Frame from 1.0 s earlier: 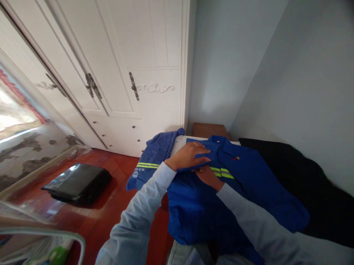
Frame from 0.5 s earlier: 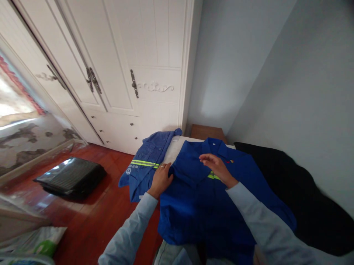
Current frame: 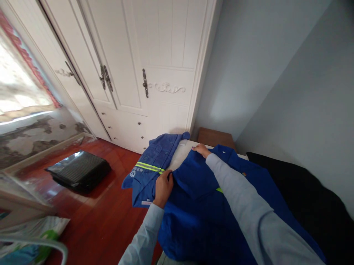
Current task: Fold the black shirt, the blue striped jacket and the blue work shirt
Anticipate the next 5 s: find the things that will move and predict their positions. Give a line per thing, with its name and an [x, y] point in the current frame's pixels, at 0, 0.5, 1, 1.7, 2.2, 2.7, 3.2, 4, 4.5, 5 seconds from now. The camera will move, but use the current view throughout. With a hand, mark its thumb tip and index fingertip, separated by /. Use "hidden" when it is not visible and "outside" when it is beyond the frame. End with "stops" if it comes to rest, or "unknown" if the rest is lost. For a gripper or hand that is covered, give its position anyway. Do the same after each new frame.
left hand: [171, 174]/[173, 171] [173, 174]/[176, 172] [181, 170]/[179, 173] [181, 171]/[177, 166] [194, 211]/[195, 188] [197, 225]/[196, 199] [177, 183]/[177, 174] [176, 184]/[181, 177] [178, 192]/[178, 182] [178, 192]/[178, 182]

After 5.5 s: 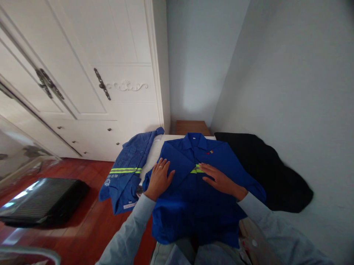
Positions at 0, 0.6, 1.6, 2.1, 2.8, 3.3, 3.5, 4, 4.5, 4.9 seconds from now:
left hand: [173, 171]/[169, 162] [189, 163]/[185, 154] [146, 178]/[148, 174] [147, 176]/[148, 173] [183, 174]/[180, 162] [184, 167]/[179, 158] [180, 155]/[176, 148] [176, 150]/[171, 143] [176, 145]/[171, 140] [176, 145]/[171, 139]
right hand: [203, 178]/[197, 168] [208, 179]/[206, 168] [188, 156]/[190, 154] [190, 157]/[191, 154] [204, 157]/[200, 148] [199, 173]/[195, 165] [199, 174]/[195, 164] [198, 175]/[194, 167] [193, 172]/[192, 164] [192, 174]/[192, 163]

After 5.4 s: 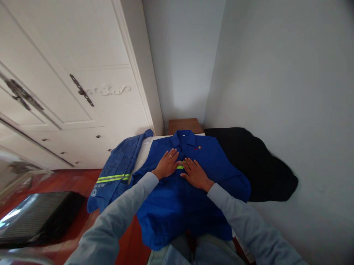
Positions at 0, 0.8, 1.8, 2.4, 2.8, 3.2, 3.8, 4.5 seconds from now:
dark blue work shirt: [183, 184] [183, 184] [187, 186] [190, 186] stops
left hand: [178, 161]/[177, 153] [181, 171]/[181, 160] [186, 163]/[181, 160] [204, 167]/[196, 156] stops
right hand: [181, 174]/[182, 163] [194, 197]/[193, 180] [236, 210]/[232, 203] [253, 221]/[250, 222] [247, 243]/[239, 230] outside/[241, 250] [250, 262]/[241, 254] [249, 260]/[241, 249]

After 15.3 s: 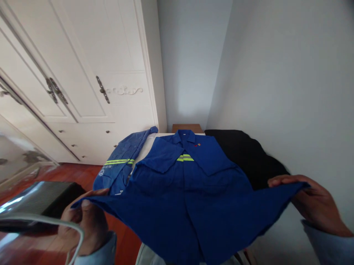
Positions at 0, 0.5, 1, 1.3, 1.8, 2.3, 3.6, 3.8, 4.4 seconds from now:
dark blue work shirt: [185, 190] [187, 149] [187, 151] [185, 146] [185, 149] stops
left hand: [90, 193]/[97, 190] [123, 125]/[120, 128] [159, 130]/[155, 132] [153, 125]/[149, 126] [170, 142]/[167, 137] [174, 145]/[170, 141] [184, 156]/[183, 148] [172, 157]/[171, 151] [158, 158]/[157, 155]
right hand: [289, 188]/[283, 184] [251, 127]/[250, 130] [215, 132]/[217, 133] [220, 127]/[222, 128] [208, 132]/[207, 131] [198, 138]/[199, 135] [181, 158]/[181, 150] [199, 165]/[197, 156] [236, 170]/[237, 165]

